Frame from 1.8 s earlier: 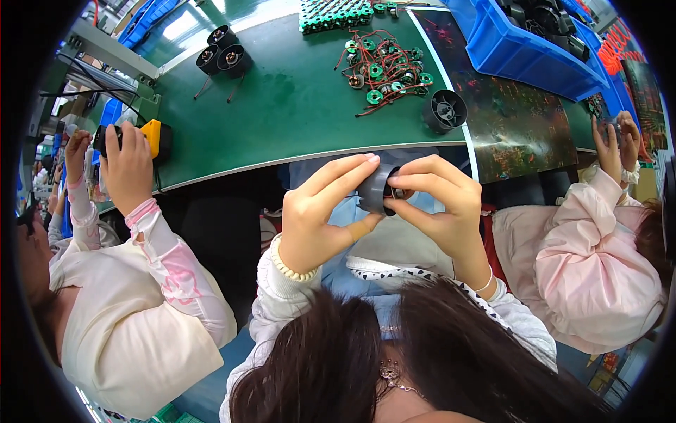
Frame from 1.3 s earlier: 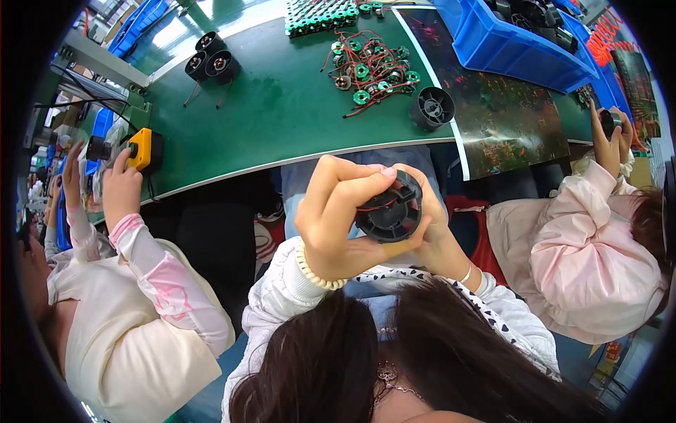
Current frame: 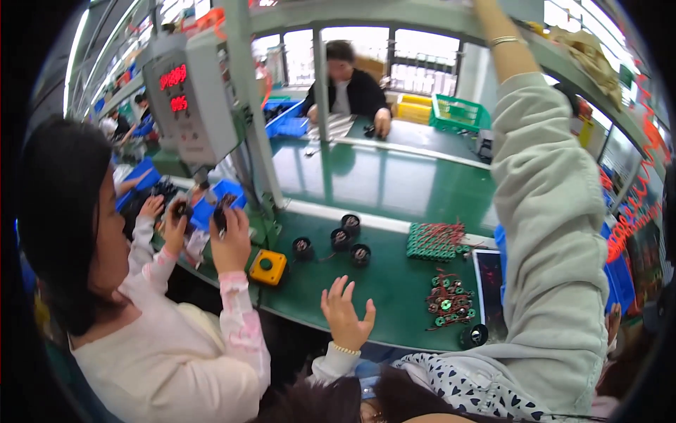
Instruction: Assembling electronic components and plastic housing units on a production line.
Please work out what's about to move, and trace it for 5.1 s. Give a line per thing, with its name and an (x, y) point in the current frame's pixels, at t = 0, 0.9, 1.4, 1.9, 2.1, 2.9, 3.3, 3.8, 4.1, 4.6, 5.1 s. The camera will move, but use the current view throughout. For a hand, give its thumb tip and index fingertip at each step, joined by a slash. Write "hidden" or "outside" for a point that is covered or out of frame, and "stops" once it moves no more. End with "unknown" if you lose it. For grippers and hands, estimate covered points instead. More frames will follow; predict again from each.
purple water bottle: (475, 36) (429, 288) (424, 337) (424, 367) (426, 381) (447, 413) (443, 417) (444, 416) (445, 414) (449, 410) (452, 408)
left hand: (370, 303)/(355, 283) (384, 392)/(296, 362) (448, 370)/(455, 350) (446, 401)/(408, 327) (453, 407)/(406, 344) (473, 409)/(454, 337) (432, 413)/(424, 357) outside/(421, 374) outside/(417, 383) outside/(399, 398) outside/(415, 400)
right hand: outside (409, 363)/(462, 275) (397, 376)/(443, 325) (400, 388)/(450, 350) (400, 390)/(448, 358) (427, 395)/(462, 374) stops

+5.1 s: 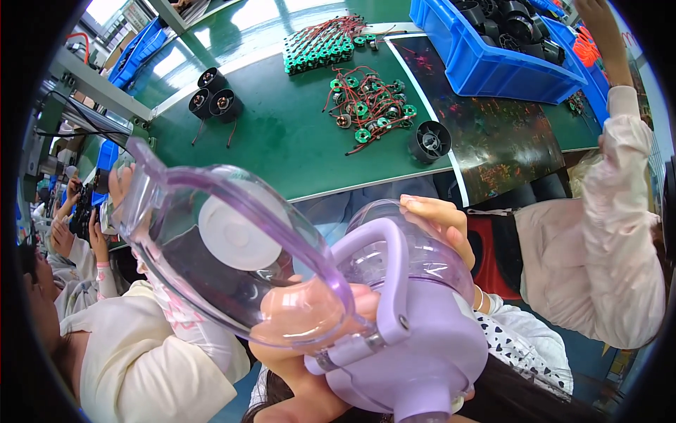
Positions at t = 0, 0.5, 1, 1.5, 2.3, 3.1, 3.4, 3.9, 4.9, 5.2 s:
purple water bottle: (402, 313) (404, 314) (367, 281) (371, 255) (368, 258) hidden hidden hidden hidden hidden
black round plastic housing: (430, 142) (430, 142) (430, 142) (430, 142) (430, 142) (430, 142) (430, 142) (430, 142) (365, 192) (366, 188)
left hand: outside/(297, 327) outside/(323, 326) (430, 383)/(195, 220) (417, 288)/(423, 312) (393, 307)/(383, 322) (318, 156)/(275, 130) (323, 157)/(290, 133) (323, 160)/(299, 136) (381, 193)/(375, 161) (384, 191)/(377, 161)
right hand: (379, 274)/(433, 231) (383, 267)/(425, 226) (370, 277)/(412, 214) (362, 288)/(395, 205) (364, 271)/(396, 195) unknown

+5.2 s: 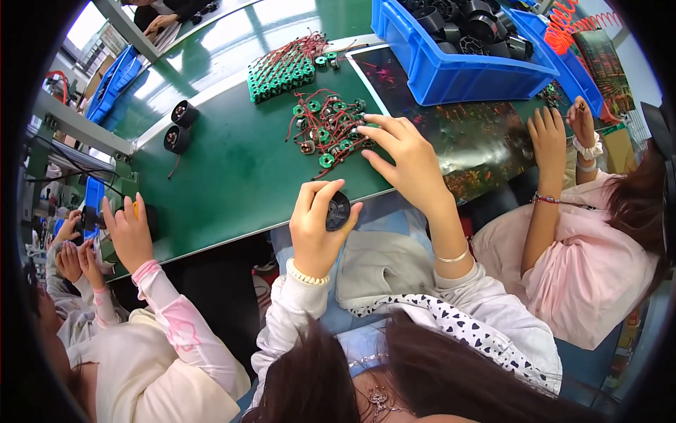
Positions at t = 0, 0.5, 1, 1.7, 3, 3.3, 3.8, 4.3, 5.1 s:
black round plastic housing: (335, 210) (338, 210) (298, 220) (292, 231) (321, 228) (328, 226) (357, 258) (342, 203) (189, 185)
small motor with red wires: hidden (373, 138) (374, 232) (335, 229) (339, 229) (350, 223) hidden hidden (184, 184)
left hand: (356, 210)/(344, 183) (359, 207)/(331, 178) (330, 220)/(285, 183) (309, 240)/(281, 201) (324, 247)/(306, 212) (325, 250)/(308, 209) (373, 270)/(340, 229) (349, 245)/(340, 211) (275, 182)/(236, 165)
right hand: (373, 152)/(364, 133) (381, 139)/(376, 128) (350, 215)/(341, 207) (345, 232)/(340, 227) (340, 229)/(332, 226) (347, 233)/(336, 221) (348, 267)/(341, 245) (351, 230)/(344, 214) (422, 20)/outside

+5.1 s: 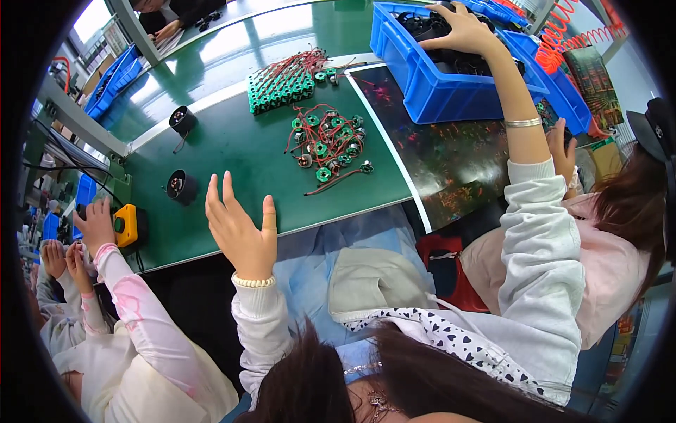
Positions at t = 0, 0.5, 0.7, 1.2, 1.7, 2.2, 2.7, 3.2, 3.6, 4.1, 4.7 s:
black round plastic housing: hidden hidden hidden hidden hidden (323, 196) (254, 202) (254, 203) (257, 192) stops
black round plastic housing: hidden hidden hidden hidden hidden (304, 157) (401, 121) stops
black round plastic housing: hidden hidden hidden hidden hidden (315, 126) (339, 115) (357, 107) (368, 102) stops
black housing with wired motor: hidden hidden hidden hidden hidden hidden (495, 139) (495, 139) (489, 146) (211, 235) (169, 194)
left hand: (269, 195)/(231, 173) (267, 204)/(244, 185) (267, 203)/(246, 184) (267, 203)/(248, 186) (268, 204)/(248, 187) (329, 215)/(294, 169) (281, 203)/(245, 178) (282, 207)/(251, 191) (281, 200)/(245, 176) (234, 221)/(188, 204) (256, 203)/(231, 172)
right hand: (419, 42)/(433, 8) (411, 54)/(410, 17) (414, 56)/(417, 19) (420, 53)/(421, 26) (430, 36)/(442, 7) (316, 214)/(313, 169) (384, 156)/(390, 125) (397, 144)/(406, 112) (479, 146)/(489, 129) (301, 205)/(295, 158) (337, 97)/(327, 87)

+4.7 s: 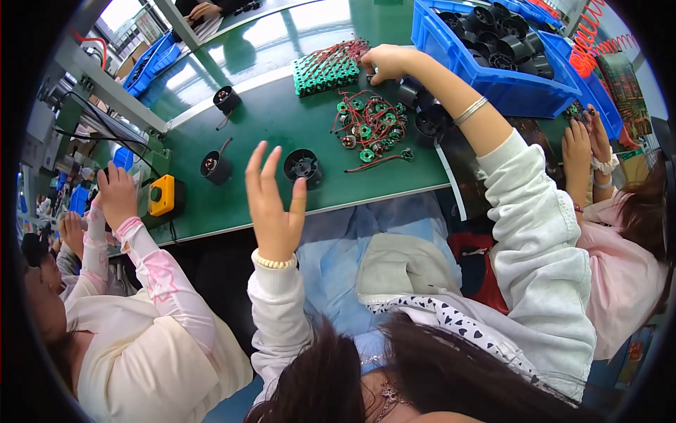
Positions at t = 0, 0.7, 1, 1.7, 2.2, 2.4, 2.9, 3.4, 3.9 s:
black round plastic housing: (302, 169) (300, 176) (304, 179) (360, 220) (361, 225) (356, 224) (359, 225) (355, 215) (372, 224)
small motor with red wires: (372, 78) (371, 92) (390, 69) (424, 176) (429, 177) (422, 194) (408, 206) (379, 220) (394, 223)
left hand: (301, 179)/(279, 148) (318, 182)/(308, 166) (321, 191)/(294, 158) (368, 244)/(362, 193) (367, 247)/(365, 197) (362, 248)/(365, 202) (364, 242)/(362, 202) (366, 243)/(333, 193) (387, 255)/(352, 204)
right hand: (379, 85)/(369, 74) (386, 107)/(372, 98) (384, 111)/(376, 92) (398, 177)/(410, 170) (399, 177)/(418, 170) (391, 188)/(411, 181) (380, 196)/(398, 191) (372, 236)/(370, 225) (393, 244)/(394, 227)

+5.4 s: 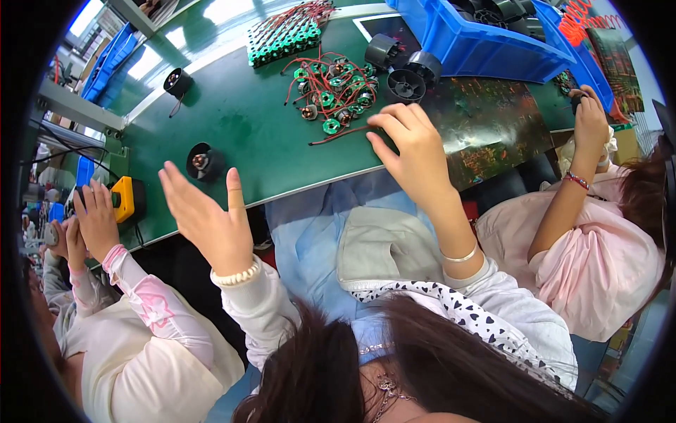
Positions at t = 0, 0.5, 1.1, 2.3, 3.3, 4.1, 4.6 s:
black round plastic housing: (406, 86) (413, 80) (301, 193) (302, 189) (355, 225) (352, 169) (203, 142)
small motor with red wires: (376, 127) (476, 160) (376, 212) (369, 210) hidden hidden hidden
left hand: (231, 174)/(179, 161) (394, 102)/(403, 89) (325, 190)/(281, 169) (313, 198)/(288, 164) (378, 240)/(348, 184) (352, 190)/(336, 149) (267, 157)/(222, 130)
right hand: (376, 134)/(374, 122) (469, 165)/(473, 157) (362, 218)/(359, 217) (343, 221)/(339, 215) (352, 233)/(341, 208) (366, 184)/(360, 156) (438, 102)/(434, 86)

